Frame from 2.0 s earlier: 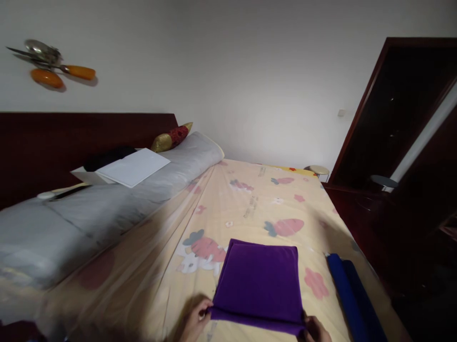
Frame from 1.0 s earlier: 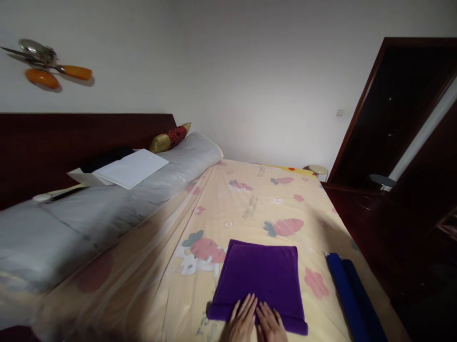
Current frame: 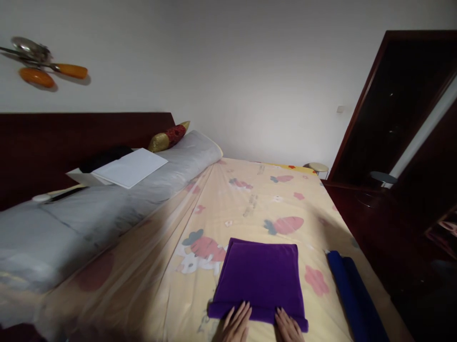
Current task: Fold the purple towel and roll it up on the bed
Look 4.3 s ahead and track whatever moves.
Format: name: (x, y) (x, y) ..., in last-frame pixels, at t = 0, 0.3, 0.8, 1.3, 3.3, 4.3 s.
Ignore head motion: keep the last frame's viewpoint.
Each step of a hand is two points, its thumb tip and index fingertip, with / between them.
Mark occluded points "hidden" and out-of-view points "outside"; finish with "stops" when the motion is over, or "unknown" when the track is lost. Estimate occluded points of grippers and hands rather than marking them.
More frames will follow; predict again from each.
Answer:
purple towel: (260, 280) (260, 280) (259, 285) (260, 291) (259, 289) (260, 279)
left hand: (245, 327)/(254, 310) (215, 324)/(229, 306) (210, 324)/(222, 313) (211, 320)/(218, 310) (216, 328)/(227, 311) (251, 306)/(258, 290)
right hand: (283, 330)/(275, 316) (299, 335)/(295, 322) (301, 334)/(297, 326) (298, 333)/(297, 317) unknown

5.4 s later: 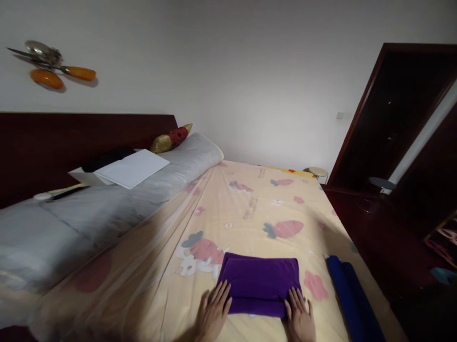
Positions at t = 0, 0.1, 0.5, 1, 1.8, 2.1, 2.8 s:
purple towel: (259, 284) (259, 284) (258, 283) (259, 284) (257, 296) (258, 297) (254, 294)
left hand: (232, 299)/(236, 282) (233, 299)/(237, 282) (232, 293)/(235, 277) (215, 319)/(225, 299) (244, 316)/(255, 298) (223, 310)/(229, 294) (222, 277)/(225, 275)
right hand: (281, 303)/(284, 289) (278, 303)/(281, 288) (285, 297)/(290, 283) (295, 326)/(290, 306) (260, 322)/(258, 304) (288, 316)/(290, 301) (274, 290)/(278, 281)

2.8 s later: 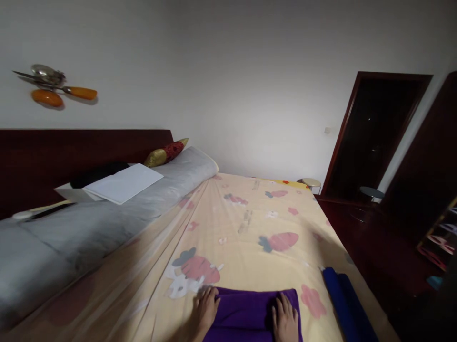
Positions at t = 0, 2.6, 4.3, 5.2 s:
purple towel: (250, 315) (253, 312) (253, 305) (252, 310)
left hand: (215, 298)/(219, 295) (208, 334)/(223, 318) (223, 325)/(235, 303) (223, 314)/(228, 294)
right hand: (271, 308)/(275, 298) (287, 338)/(281, 326) (279, 322)/(274, 306) (275, 323)/(276, 297)

